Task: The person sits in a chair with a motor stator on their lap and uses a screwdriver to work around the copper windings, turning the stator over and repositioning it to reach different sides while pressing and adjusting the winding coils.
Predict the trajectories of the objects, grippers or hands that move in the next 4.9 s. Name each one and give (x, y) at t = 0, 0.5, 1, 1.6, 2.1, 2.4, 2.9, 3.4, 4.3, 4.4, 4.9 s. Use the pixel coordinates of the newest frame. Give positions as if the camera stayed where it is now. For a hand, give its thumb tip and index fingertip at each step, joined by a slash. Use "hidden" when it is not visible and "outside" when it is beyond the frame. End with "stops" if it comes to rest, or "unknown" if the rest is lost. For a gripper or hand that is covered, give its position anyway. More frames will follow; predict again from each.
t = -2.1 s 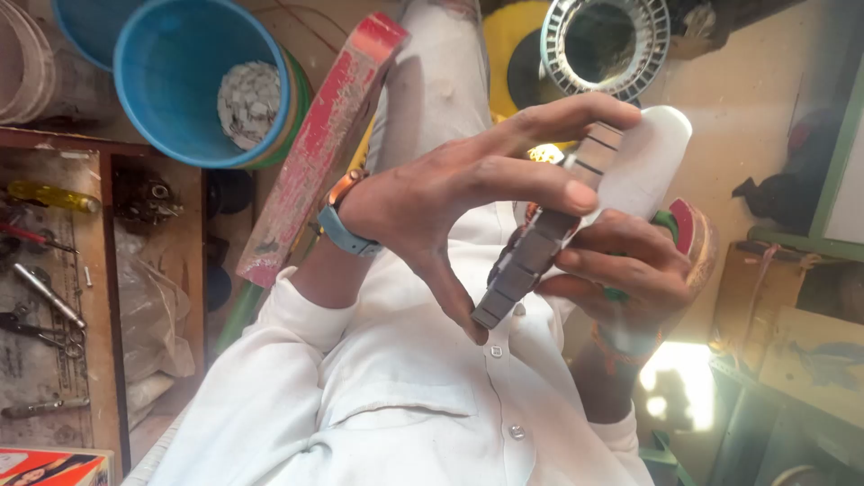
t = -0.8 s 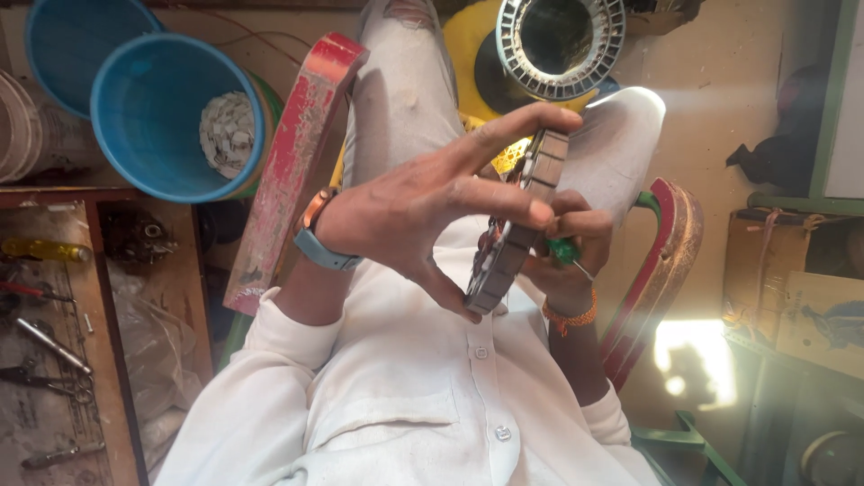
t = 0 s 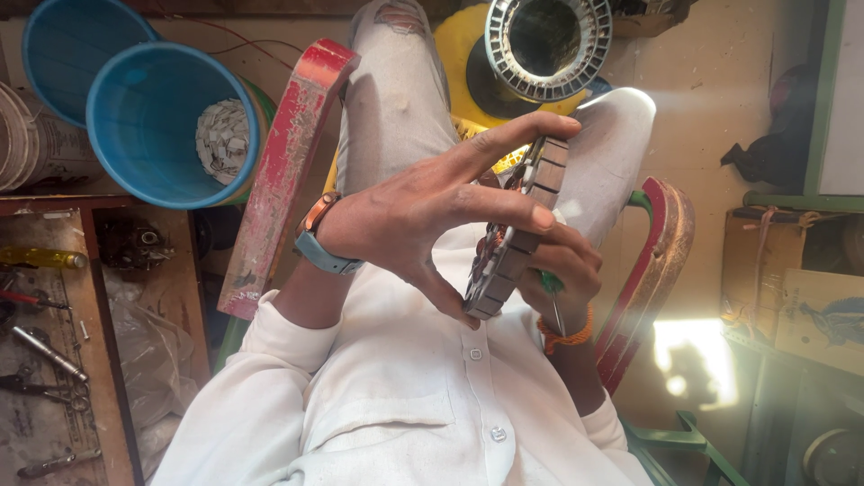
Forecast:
round motor stator with copper windings: (516, 229) (517, 245) (535, 241) (526, 293) (496, 241) (500, 242) (507, 232) (511, 207) (549, 253) (555, 250) (510, 211)
green-handled screwdriver: (552, 288) (558, 254) (567, 248) (608, 282) (529, 320) (527, 304) (537, 307) (534, 301) (547, 275) (548, 273) (555, 260)
left hand: (467, 329)/(530, 219) (472, 340)/(524, 252) (458, 359)/(600, 183) (423, 381)/(531, 235) (406, 346)/(492, 159) (412, 345)/(499, 156) (425, 335)/(511, 175) (453, 326)/(518, 146) (471, 341)/(585, 196) (474, 340)/(591, 200) (405, 311)/(568, 137)
right hand: (504, 252)/(523, 246) (615, 250)/(608, 202) (548, 243)/(518, 223) (577, 244)/(618, 214) (471, 281)/(499, 273) (478, 258)/(503, 246) (482, 278)/(485, 256) (485, 255)/(519, 244) (521, 258)/(500, 223) (528, 249)/(507, 218) (538, 249)/(506, 237)

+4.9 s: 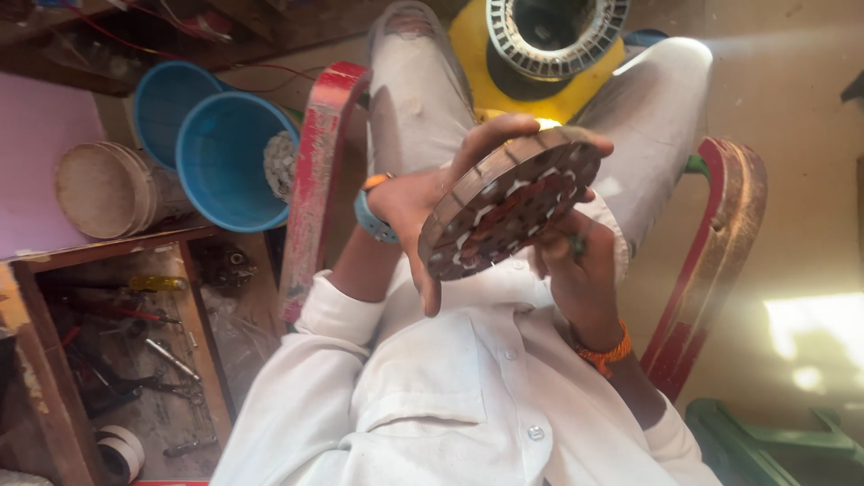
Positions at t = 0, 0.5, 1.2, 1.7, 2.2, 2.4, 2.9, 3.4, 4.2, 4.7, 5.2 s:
round motor stator with copper windings: (510, 204) (500, 207) (512, 203) (549, 217) (557, 204) (538, 227) (538, 228) (549, 204) (557, 176) (550, 184) (527, 189)
green-handled screwdriver: (578, 247) (532, 314) (552, 284) (601, 264) (621, 285) (619, 296) (616, 293) (617, 265) (618, 256) (617, 260) (598, 263)
left hand: (408, 313)/(537, 122) (408, 317)/(469, 160) (447, 322)/(485, 177) (470, 317)/(546, 165) (484, 207)/(476, 147) (484, 200)/(482, 153) (478, 195)/(474, 157) (486, 191)/(481, 145) (495, 213)/(505, 117) (483, 222)/(500, 116) (519, 196)/(486, 106)
right hand: (552, 238)/(527, 228) (474, 275)/(504, 249) (499, 259)/(518, 248) (583, 265)/(565, 224) (595, 238)/(596, 244) (577, 252)/(602, 234) (583, 231)/(595, 216) (588, 233)/(601, 213) (592, 205)/(604, 210) (584, 216)/(602, 204) (569, 217)/(584, 205)

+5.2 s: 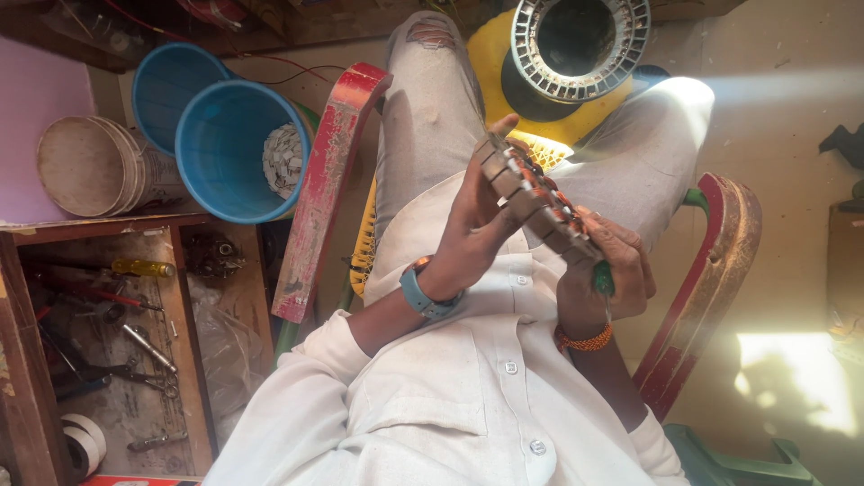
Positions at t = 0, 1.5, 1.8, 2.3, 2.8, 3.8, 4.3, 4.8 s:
round motor stator with copper windings: (540, 205) (574, 185) (572, 177) (591, 161) (578, 163) (560, 179) (519, 176) (507, 153)
green-handled screwdriver: (603, 283) (624, 274) (617, 271) (633, 264) (618, 271) (636, 270) (724, 276) (628, 221)
left hand: (533, 211)/(506, 121) (534, 184)/(504, 99) (541, 174)/(513, 101) (542, 162)/(519, 87) (528, 161)/(507, 103) (509, 297)/(590, 160) (484, 228)/(527, 96) (397, 173)/(551, 119)
right hand: (580, 236)/(594, 226) (610, 233)/(616, 236) (589, 234)/(607, 231) (611, 219)/(623, 208) (585, 221)/(592, 221) (603, 234)/(588, 235) (714, 237)/(680, 231) (600, 188)/(587, 194)

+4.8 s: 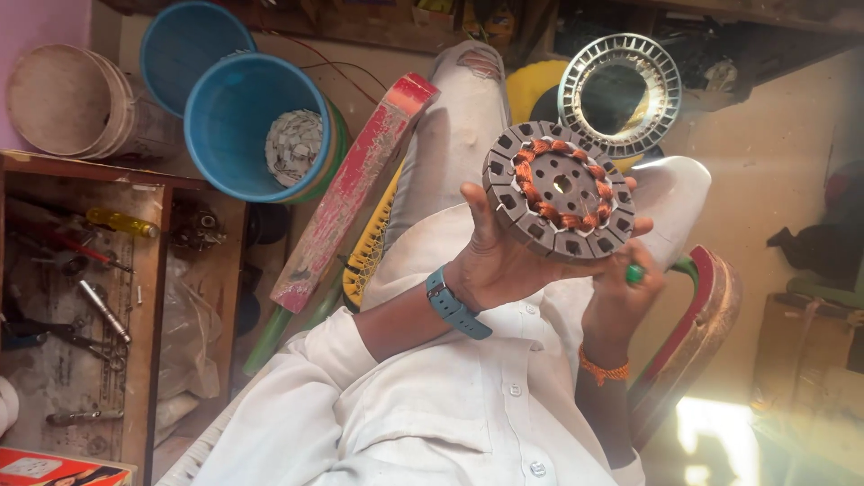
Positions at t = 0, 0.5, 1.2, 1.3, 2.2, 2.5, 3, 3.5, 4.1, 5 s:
round motor stator with copper windings: (559, 190) (553, 195) (552, 200) (552, 202) (557, 229) (561, 213) (574, 226) (583, 228) (583, 240) (580, 242)
green-handled screwdriver: (635, 274) (573, 291) (611, 279) (612, 280) (645, 282) (644, 285) (652, 283) (652, 287) (656, 278) (654, 301)
left hand: (455, 186)/(599, 168) (452, 165)/(583, 170) (456, 164)/(568, 184) (457, 167)/(572, 184) (474, 172)/(593, 193) (475, 171)/(592, 186) (493, 173)/(602, 204) (510, 181)/(610, 207) (513, 188)/(607, 218) (555, 218)/(571, 206)
right hand: (616, 239)/(599, 242) (579, 244)/(579, 231) (625, 265)/(607, 227) (625, 269)/(608, 226) (654, 260)/(631, 245) (653, 250)/(628, 251) (652, 254)/(629, 245) (669, 258)/(644, 237) (659, 265)/(637, 226) (643, 274)/(638, 236)

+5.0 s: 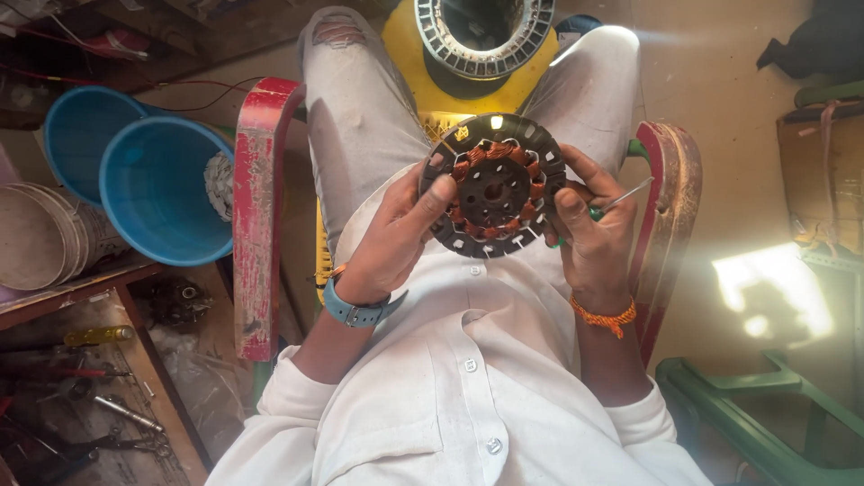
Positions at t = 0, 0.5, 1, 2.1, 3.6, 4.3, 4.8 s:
round motor stator with copper windings: (493, 185) (520, 198) (520, 188) (529, 180) (547, 211) (550, 215) (560, 225)
green-handled screwdriver: (594, 213) (602, 232) (607, 244) (624, 261) (537, 238) (495, 244) (532, 225)
left hand: (444, 179)/(471, 150) (430, 163)/(487, 164) (438, 159)/(493, 160) (451, 160)/(508, 173) (510, 255)/(533, 184) (535, 243)/(548, 196) (529, 245)/(552, 214)
right hand: (566, 193)/(560, 148) (623, 187)/(573, 166) (622, 204)/(565, 177) (643, 228)/(597, 164) (549, 208)/(549, 182) (543, 214)/(520, 179) (559, 234)/(563, 185)

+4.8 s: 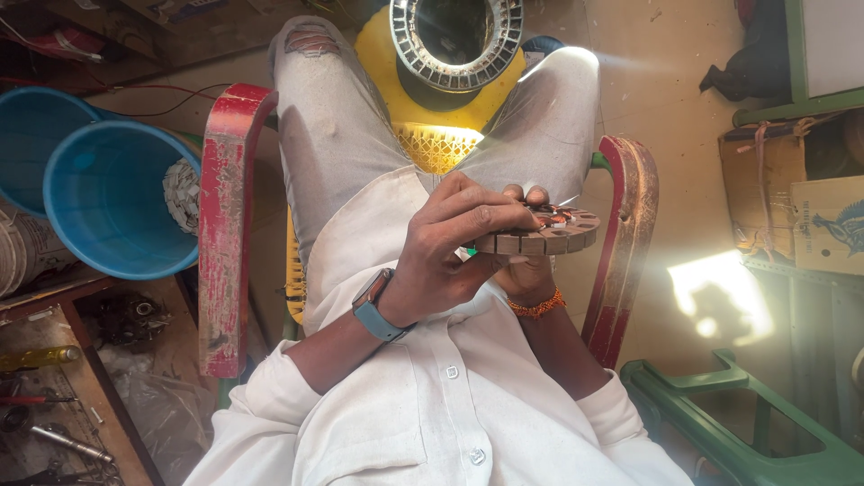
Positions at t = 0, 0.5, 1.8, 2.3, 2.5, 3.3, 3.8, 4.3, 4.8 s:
round motor stator with copper windings: (533, 232) (546, 237) (530, 228) (528, 221) (524, 229) (513, 209) (506, 223) (535, 266) (550, 261)
green-handled screwdriver: (506, 232) (566, 217) (595, 232) (594, 231) (585, 243) (578, 234) (578, 237) (579, 241) (570, 227)
left hand: (504, 252)/(527, 221) (524, 299)/(543, 216) (513, 250)/(514, 214) (512, 260)/(516, 204) (510, 263)/(513, 210) (491, 226)/(499, 187) (488, 244)/(477, 212) (503, 304)/(527, 263) (532, 297)/(561, 247)
right hand: (532, 241)/(534, 194) (548, 252)/(553, 205) (544, 234)/(551, 200) (540, 234)/(550, 198) (529, 224)/(544, 202) (513, 218)/(548, 172) (507, 225)/(506, 176) (539, 240)/(532, 198) (538, 253)/(518, 203)

